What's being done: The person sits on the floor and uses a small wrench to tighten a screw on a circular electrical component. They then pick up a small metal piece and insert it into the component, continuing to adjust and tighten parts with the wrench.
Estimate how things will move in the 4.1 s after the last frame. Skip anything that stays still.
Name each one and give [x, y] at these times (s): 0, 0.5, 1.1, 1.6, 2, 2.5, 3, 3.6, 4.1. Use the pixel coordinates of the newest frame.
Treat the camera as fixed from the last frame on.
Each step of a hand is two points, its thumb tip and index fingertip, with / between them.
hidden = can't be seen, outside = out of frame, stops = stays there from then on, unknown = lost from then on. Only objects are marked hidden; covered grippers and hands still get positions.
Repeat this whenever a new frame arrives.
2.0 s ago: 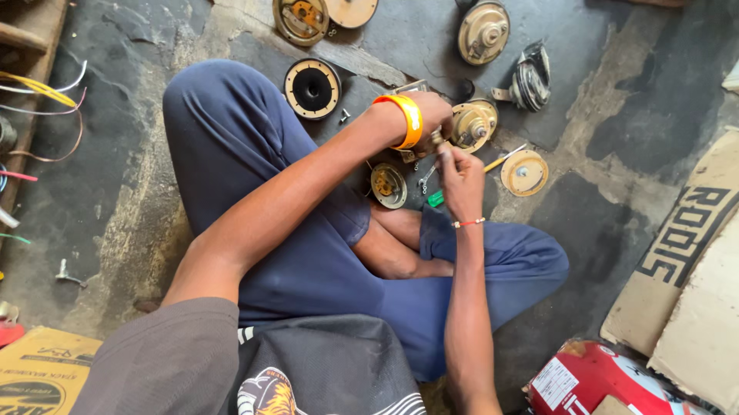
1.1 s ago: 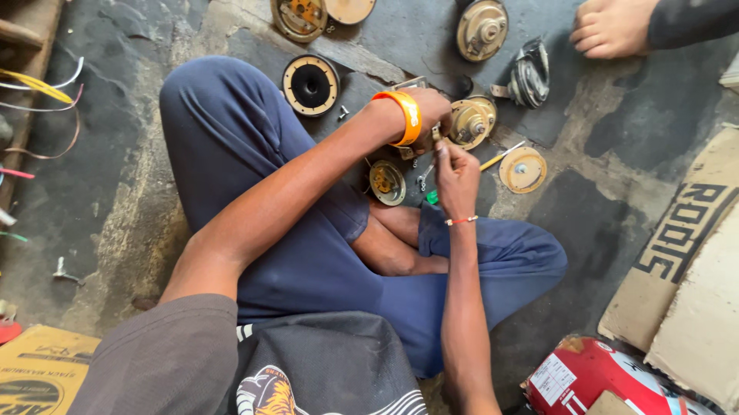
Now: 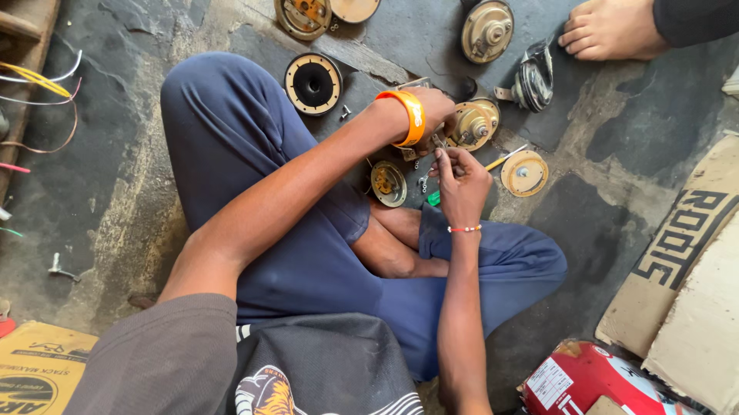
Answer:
right hand: [439, 151]/[437, 154] [444, 153]/[449, 148] [443, 155]/[448, 153] [439, 154]/[429, 170] [439, 153]/[430, 166] [434, 155]/[427, 171] [443, 149]/[434, 166] [435, 151]/[427, 165] [441, 149]/[433, 168]

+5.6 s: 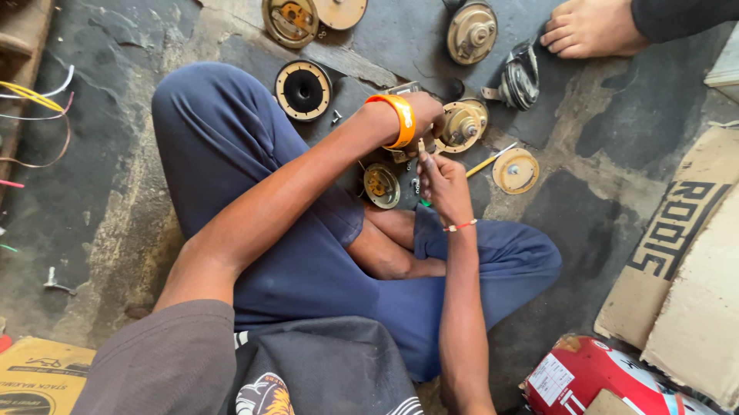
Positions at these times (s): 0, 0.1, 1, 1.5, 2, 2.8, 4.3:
small flat metal contact strip: [421, 146] [428, 143] [429, 155] [425, 156] [426, 157] [424, 162] [427, 156]
right hand: [424, 154]/[421, 174] [436, 148]/[431, 168] [435, 159]/[432, 158] [426, 161]/[417, 172] [427, 160]/[420, 175] [428, 165]/[422, 179] [428, 160]/[427, 179]

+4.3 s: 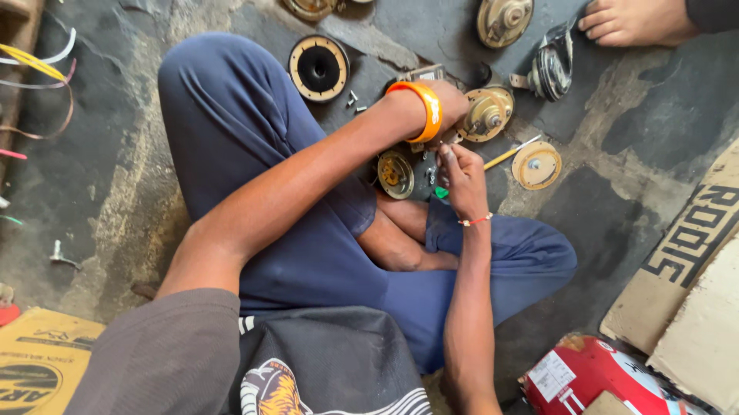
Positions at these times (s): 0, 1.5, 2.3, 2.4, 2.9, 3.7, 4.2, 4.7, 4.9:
left hand: [431, 144]/[444, 125] [444, 135]/[450, 125] [431, 140]/[445, 127] [435, 136]/[446, 125] [431, 139]/[445, 128] stops
right hand: [444, 147]/[440, 167] [449, 140]/[443, 160] [450, 140]/[443, 160] [443, 143]/[438, 164] [449, 138]/[443, 160] [447, 138]/[443, 160] [439, 142]/[434, 161] [448, 137]/[441, 160] [453, 135]/[443, 154]

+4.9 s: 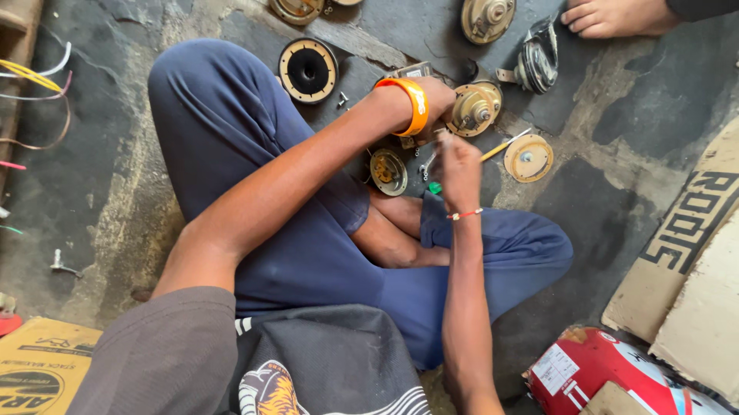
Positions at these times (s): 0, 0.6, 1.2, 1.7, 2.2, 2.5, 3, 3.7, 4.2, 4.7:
small flat metal contact strip: [440, 134] [467, 128] [439, 136] [445, 137] [449, 135] [443, 139] [435, 143] [445, 134] [434, 140] [465, 135]
right hand: [446, 133]/[437, 152] [477, 133]/[457, 138] [440, 139]/[429, 153] [450, 145]/[443, 150] [464, 138]/[457, 135] [446, 143]/[444, 144] [435, 144]/[427, 158] [447, 135]/[438, 156] [435, 141]/[429, 161] [469, 136]/[455, 147]

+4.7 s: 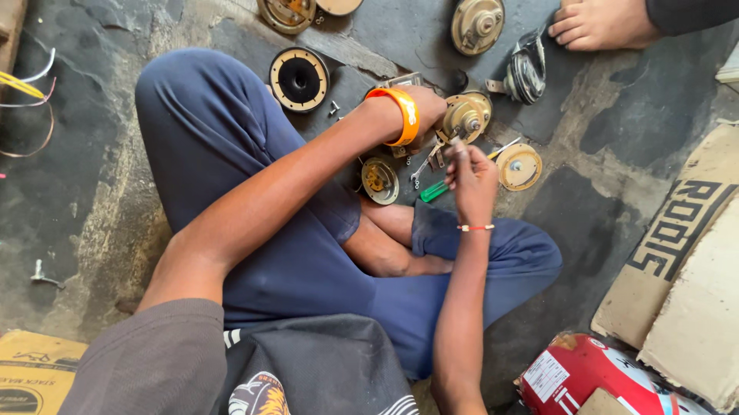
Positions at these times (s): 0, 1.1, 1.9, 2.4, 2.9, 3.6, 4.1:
small flat metal contact strip: [456, 143] [430, 145] [463, 156] [422, 165] stops
left hand: [412, 143]/[424, 133] [409, 146]/[420, 133] [415, 138]/[424, 129] [413, 122]/[422, 117] [407, 124]/[418, 116] [401, 127]/[412, 114] [398, 126]/[413, 111]
right hand: [460, 144]/[446, 155] [432, 150]/[422, 159] [463, 158]/[459, 168] [417, 167]/[424, 171] [534, 244]/[560, 244] [540, 274]/[545, 267] [530, 288]/[527, 287]

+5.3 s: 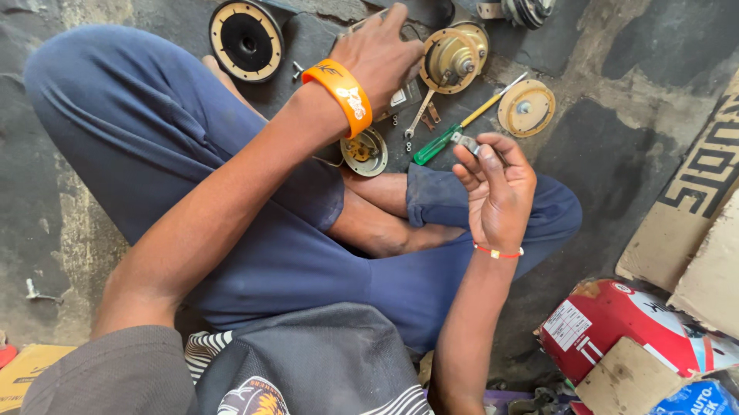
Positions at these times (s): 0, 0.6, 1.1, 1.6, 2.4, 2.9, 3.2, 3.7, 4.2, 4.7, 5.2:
small flat metal contact strip: [464, 142] [413, 92] [423, 90] [416, 97] [427, 79] [413, 97] [424, 91] [434, 76] [428, 85] [420, 91] [421, 86]
left hand: [408, 67]/[406, 62] [402, 92]/[427, 75] [417, 85]/[432, 69] [412, 90]/[429, 74] [407, 91]/[415, 75] [404, 100]/[425, 75] [401, 96]/[418, 78] [405, 89]/[421, 68] stops
right hand: [485, 152]/[484, 140] [421, 95]/[428, 102] [430, 90]/[439, 101] [423, 91]/[433, 104] [430, 85]/[438, 101] [419, 94]/[430, 105] [421, 92]/[430, 105] [441, 81]/[450, 97] [438, 93]/[444, 88] [429, 99]/[425, 107] [425, 96]/[420, 121]

